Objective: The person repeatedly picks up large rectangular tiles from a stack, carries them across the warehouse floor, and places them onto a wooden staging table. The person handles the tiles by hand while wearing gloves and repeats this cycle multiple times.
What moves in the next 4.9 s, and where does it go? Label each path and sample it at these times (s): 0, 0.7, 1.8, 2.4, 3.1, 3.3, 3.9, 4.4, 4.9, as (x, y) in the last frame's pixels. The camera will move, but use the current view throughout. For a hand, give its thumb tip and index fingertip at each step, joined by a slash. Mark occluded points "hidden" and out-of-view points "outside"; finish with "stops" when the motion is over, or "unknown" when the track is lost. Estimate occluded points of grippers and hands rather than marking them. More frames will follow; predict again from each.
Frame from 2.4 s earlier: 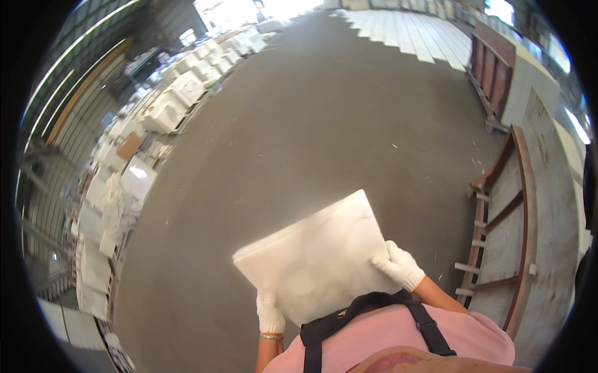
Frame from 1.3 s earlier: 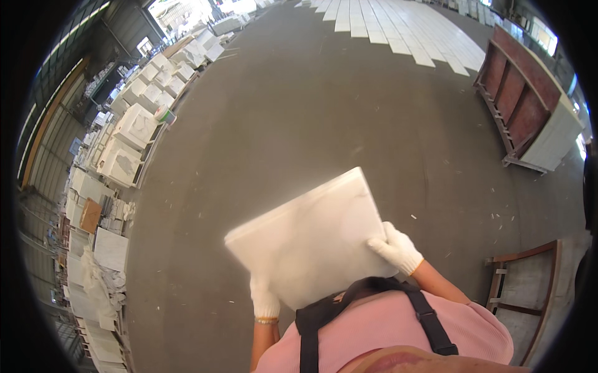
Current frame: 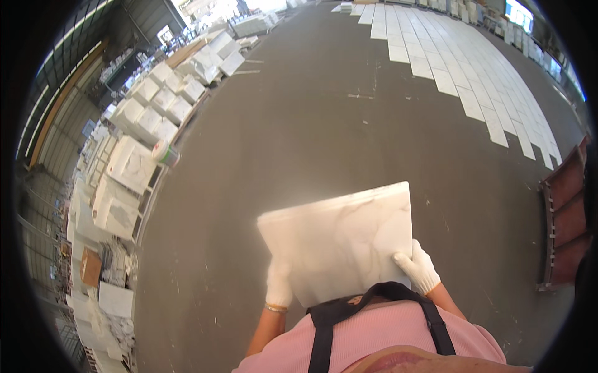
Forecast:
stack of white marble tiles with grey veins: (338, 247) (295, 101) (270, 44) (270, 30) (262, 21) (262, 20) (255, 17) (253, 16) (247, 17)
left hand: (285, 256)/(284, 247) (264, 117)/(265, 122) (254, 50)/(254, 55) (256, 35)/(256, 39) (250, 23)/(250, 27) (251, 22)/(251, 25) (247, 18)/(247, 22) (244, 18)/(244, 22) (241, 19)/(241, 23)
right hand: (394, 256)/(403, 247) (329, 90)/(338, 92) (287, 35)/(292, 37) (283, 24)/(288, 27) (273, 16)/(276, 18) (273, 15)/(275, 17) (264, 13)/(267, 14) (261, 11)/(263, 13) (254, 12)/(256, 14)

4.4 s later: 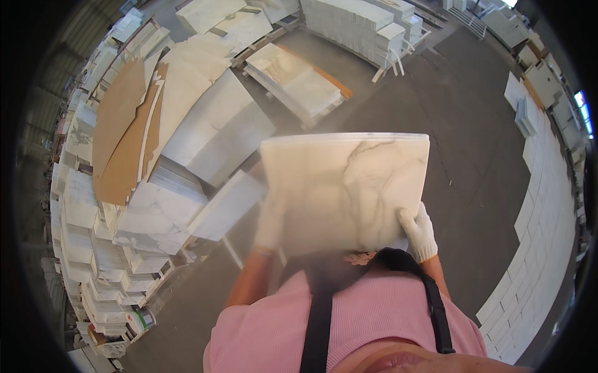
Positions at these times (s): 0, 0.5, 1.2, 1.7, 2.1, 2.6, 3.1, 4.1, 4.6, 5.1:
stack of white marble tiles with grey veins: (344, 193) (328, 109) (316, 70) (317, 75) (313, 94) (313, 97) stops
left hand: (283, 192)/(282, 184) (281, 118)/(277, 125) (278, 68)/(276, 82) (290, 83)/(294, 95) (295, 101)/(299, 108) (297, 100)/(297, 113) (304, 121)/(315, 128) (319, 123)/(323, 126) (301, 128)/(306, 136) (277, 138)/(274, 143)
right hand: (401, 209)/(405, 202) (377, 90)/(379, 95) (350, 54)/(353, 67) (339, 63)/(345, 71) (333, 83)/(337, 89) (331, 86)/(337, 91) (333, 90)/(340, 88) (339, 100)/(340, 105) (341, 107)/(341, 110) (376, 100)/(379, 106)

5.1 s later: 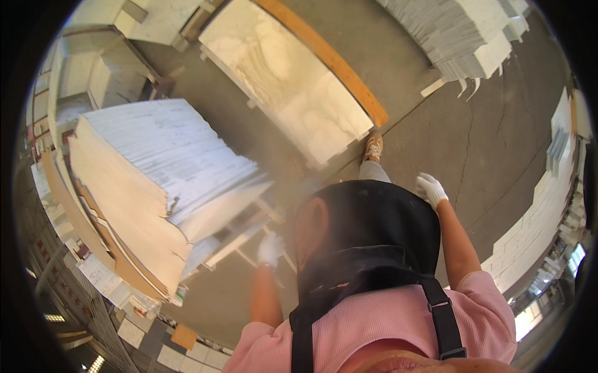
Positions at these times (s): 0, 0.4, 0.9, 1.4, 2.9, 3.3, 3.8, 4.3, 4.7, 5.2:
left hand: (281, 235)/(277, 233) (260, 189)/(265, 182) (244, 203)/(246, 198) (290, 203)/(288, 202) (383, 319)/(384, 313) (386, 323)/(388, 319) (355, 342)/(355, 341) (364, 340)/(365, 339) (345, 355)/(345, 354) (348, 351)/(348, 350)
right hand: (418, 179)/(418, 174) (415, 244)/(413, 242) (367, 282)/(368, 275) (331, 300)/(332, 296) (301, 326)/(300, 323) (306, 328)/(306, 325) (306, 336)/(304, 334) (304, 349)/(303, 348) (308, 348)/(307, 346) (304, 362)/(302, 359)

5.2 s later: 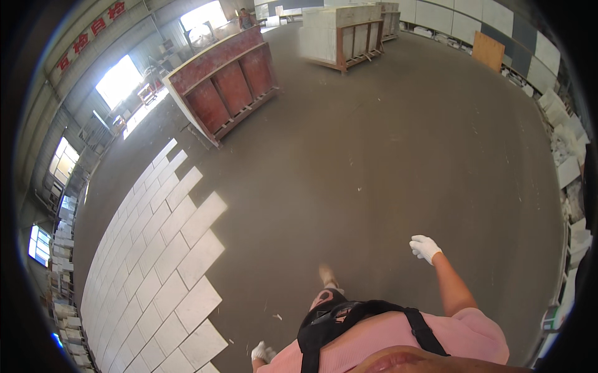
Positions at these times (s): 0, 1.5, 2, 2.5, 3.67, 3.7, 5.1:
left hand: (274, 346)/(276, 346) (269, 137)/(268, 139) (286, 102)/(285, 103) (280, 101)/(279, 105) (282, 46)/(284, 49) (283, 44)/(285, 46) (306, 15)/(309, 17)
right hand: (413, 246)/(413, 242) (365, 132)/(368, 136) (353, 94)/(353, 95) (337, 70)/(337, 71) (320, 25)/(319, 27) (321, 23)/(319, 26) (318, 13)/(318, 16)

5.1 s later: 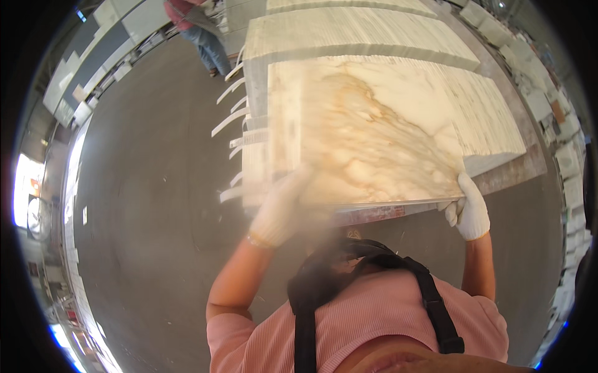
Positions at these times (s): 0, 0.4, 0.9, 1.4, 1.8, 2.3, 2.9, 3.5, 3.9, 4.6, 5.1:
stack of cream marble tiles with golden veins: (374, 135) (371, 142) (391, 159) (390, 156) (382, 156) (383, 149) (385, 154) (408, 212) (460, 278) (511, 314) (528, 323)
left hand: (311, 179)/(307, 158) (295, 177)/(305, 166) (348, 226)/(343, 210) (342, 177)/(352, 171) (344, 191)/(339, 170) (336, 200)/(324, 173) (338, 194)/(327, 171) (346, 220)/(346, 207) (427, 253)/(429, 242) (510, 287)/(508, 282) (530, 301)/(526, 297)
right hand: (464, 171)/(441, 176) (454, 189)/(432, 192) (478, 186)/(452, 191) (459, 150)/(445, 153) (456, 159)/(446, 158) (473, 123)/(468, 123) (438, 85)/(423, 89) (484, 215)/(471, 204) (482, 309)/(478, 301) (502, 346)/(499, 341) (513, 353)/(507, 352)

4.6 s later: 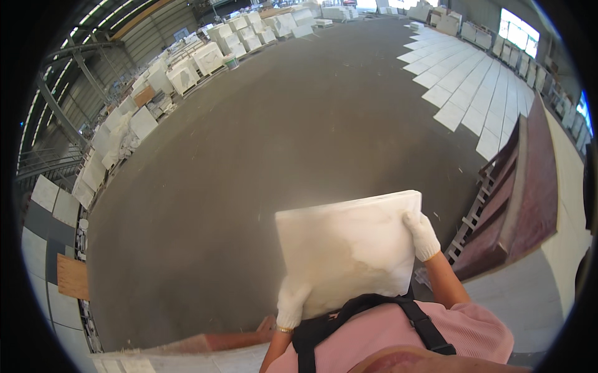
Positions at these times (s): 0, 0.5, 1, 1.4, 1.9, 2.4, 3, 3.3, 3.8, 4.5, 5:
stack of cream marble tiles with golden veins: (349, 252) (356, 150) (336, 87) (333, 60) (336, 40) (340, 29) (343, 20) (343, 17) (343, 13) (340, 9) (340, 7)
left hand: (307, 284)/(302, 273) (317, 159)/(314, 161) (310, 97)/(307, 105) (313, 65)/(312, 70) (320, 45)/(318, 49) (327, 33)/(326, 36) (332, 23)/(332, 25) (333, 18)/(332, 21) (335, 15)/(334, 17) (332, 10)/(331, 12) (333, 8)/(333, 9)
right hand: (406, 215)/(397, 213) (406, 140)/(403, 143) (364, 66)/(364, 75) (360, 47)/(361, 56) (355, 30)/(355, 36) (356, 22)/(357, 27) (356, 14)/(356, 18) (356, 13)/(356, 16) (354, 10)/(355, 13) (349, 6)/(350, 8) (348, 3)/(349, 6)

